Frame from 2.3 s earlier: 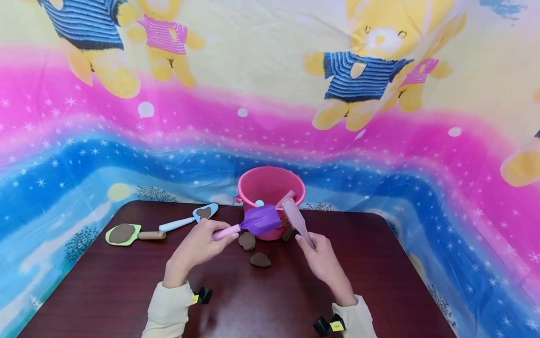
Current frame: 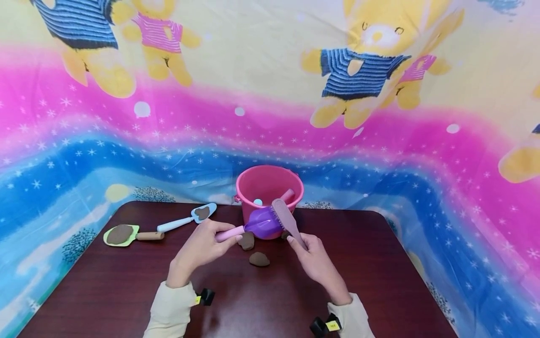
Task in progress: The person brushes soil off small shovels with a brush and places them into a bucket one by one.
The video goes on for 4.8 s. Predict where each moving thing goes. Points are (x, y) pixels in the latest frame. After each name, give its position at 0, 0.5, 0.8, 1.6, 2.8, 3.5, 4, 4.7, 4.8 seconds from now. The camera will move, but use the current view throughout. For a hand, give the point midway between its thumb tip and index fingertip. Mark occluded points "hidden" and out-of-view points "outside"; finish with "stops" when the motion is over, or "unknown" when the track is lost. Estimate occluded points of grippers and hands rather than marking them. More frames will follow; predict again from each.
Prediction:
purple shovel with pink handle: (254, 225) (253, 225) (253, 224) (258, 231) (253, 225) (248, 218) (249, 198) (250, 189) (250, 188)
pink brush: (289, 223) (296, 220) (297, 220) (273, 233) (294, 222) (300, 223) (300, 233) (291, 241) (291, 241)
left hand: (243, 237) (242, 238) (241, 237) (251, 242) (241, 237) (238, 232) (240, 210) (247, 190) (247, 188)
right hand: (293, 245) (301, 243) (301, 242) (282, 257) (300, 245) (307, 244) (311, 255) (304, 262) (304, 262)

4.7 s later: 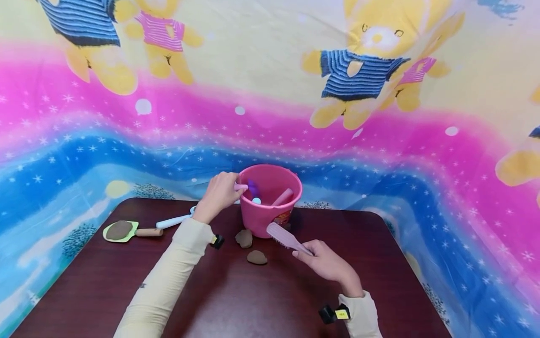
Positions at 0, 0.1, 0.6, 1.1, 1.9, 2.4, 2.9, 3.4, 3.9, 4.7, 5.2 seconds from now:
pink brush: (289, 239) (289, 240) (287, 241) (286, 242) (286, 241) (284, 242) (283, 243) (281, 244) (274, 244) (262, 240) (256, 243)
light blue shovel: (181, 220) (181, 220) (181, 220) (181, 220) (181, 220) (181, 220) (184, 215) (185, 214) (184, 224) (230, 247) (233, 242)
flat brown piece of soil: (201, 210) (201, 210) (201, 210) (201, 210) (201, 210) (201, 210) (200, 210) (201, 209) (203, 216) (234, 226) (258, 234)
left hand: (246, 189) (247, 187) (251, 181) (248, 190) (252, 179) (197, 196) (186, 220) (187, 217) (189, 225) (236, 246) (241, 246)
right hand: (302, 261) (301, 261) (299, 261) (298, 262) (298, 262) (296, 263) (295, 264) (294, 264) (285, 264) (270, 261) (264, 265)

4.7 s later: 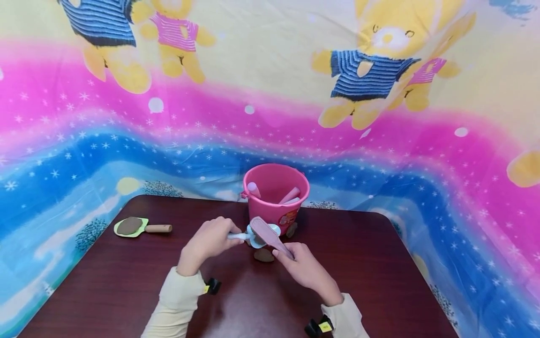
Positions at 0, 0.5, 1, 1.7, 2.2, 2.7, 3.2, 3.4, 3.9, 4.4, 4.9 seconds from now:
pink brush: (271, 238) (265, 240) (270, 240) (276, 236) (279, 235) (280, 233) (288, 230) (286, 230) (275, 234) (268, 238) (275, 234)
light blue shovel: (251, 236) (254, 232) (252, 232) (251, 228) (247, 227) (246, 228) (243, 227) (245, 229) (254, 231) stops
flat brown piece of soil: (244, 223) (268, 231) (269, 229) (268, 232) (267, 233) (268, 234) (243, 284) stops
left hand: (245, 243) (249, 243) (247, 246) (243, 245) (240, 242) (237, 242) (234, 241) (237, 242) (248, 244) stops
right hand: (278, 259) (272, 262) (277, 261) (285, 258) (287, 255) (288, 254) (293, 250) (291, 251) (282, 256) (274, 259) (282, 257)

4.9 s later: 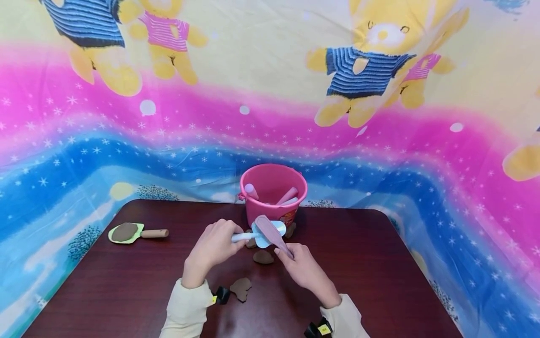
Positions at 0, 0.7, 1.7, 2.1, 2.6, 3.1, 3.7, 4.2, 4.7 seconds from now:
pink brush: (273, 236) (281, 232) (290, 228) (289, 229) (279, 232) (269, 239) (279, 234) (286, 230) (291, 228)
left hand: (248, 245) (244, 241) (242, 240) (240, 240) (246, 243) (249, 245) (245, 241) (242, 240) (237, 238)
right hand: (281, 258) (289, 254) (297, 249) (297, 250) (288, 255) (278, 262) (288, 256) (294, 252) (299, 250)

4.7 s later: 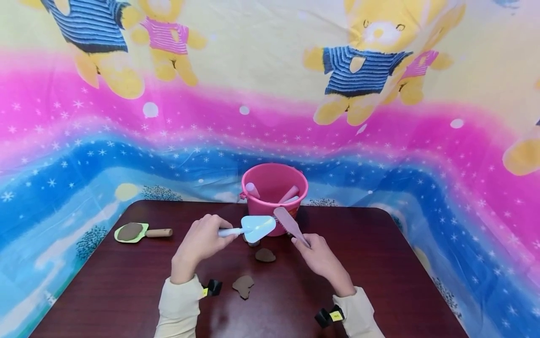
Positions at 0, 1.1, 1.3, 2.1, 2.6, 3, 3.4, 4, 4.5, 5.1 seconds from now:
pink brush: (291, 226) (296, 226) (295, 227) (288, 227) (277, 230) (275, 231) (280, 227) (286, 223) (289, 223) (276, 230)
light blue shovel: (246, 230) (249, 227) (252, 231) (255, 232) (259, 229) stops
left hand: (238, 235) (239, 241) (242, 247) (249, 245) (253, 243) stops
right hand: (299, 247) (303, 247) (303, 247) (296, 249) (281, 251) (280, 252) (285, 250) (293, 247) (295, 245) (281, 252)

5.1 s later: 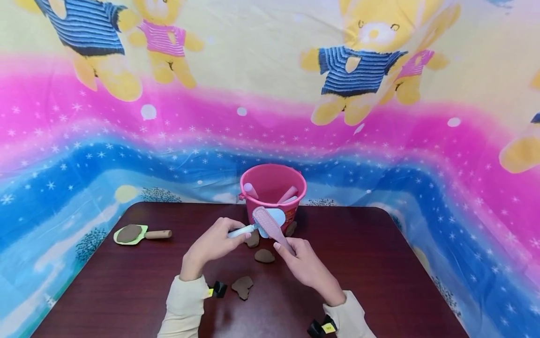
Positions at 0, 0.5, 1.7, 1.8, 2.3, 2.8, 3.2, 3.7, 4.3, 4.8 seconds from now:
pink brush: (274, 230) (274, 230) (289, 220) (291, 221) (289, 221) (272, 232) (271, 232) (277, 228) (289, 221) (299, 218)
right hand: (279, 252) (279, 252) (296, 243) (298, 243) (296, 243) (279, 254) (278, 254) (285, 250) (294, 243) (308, 240)

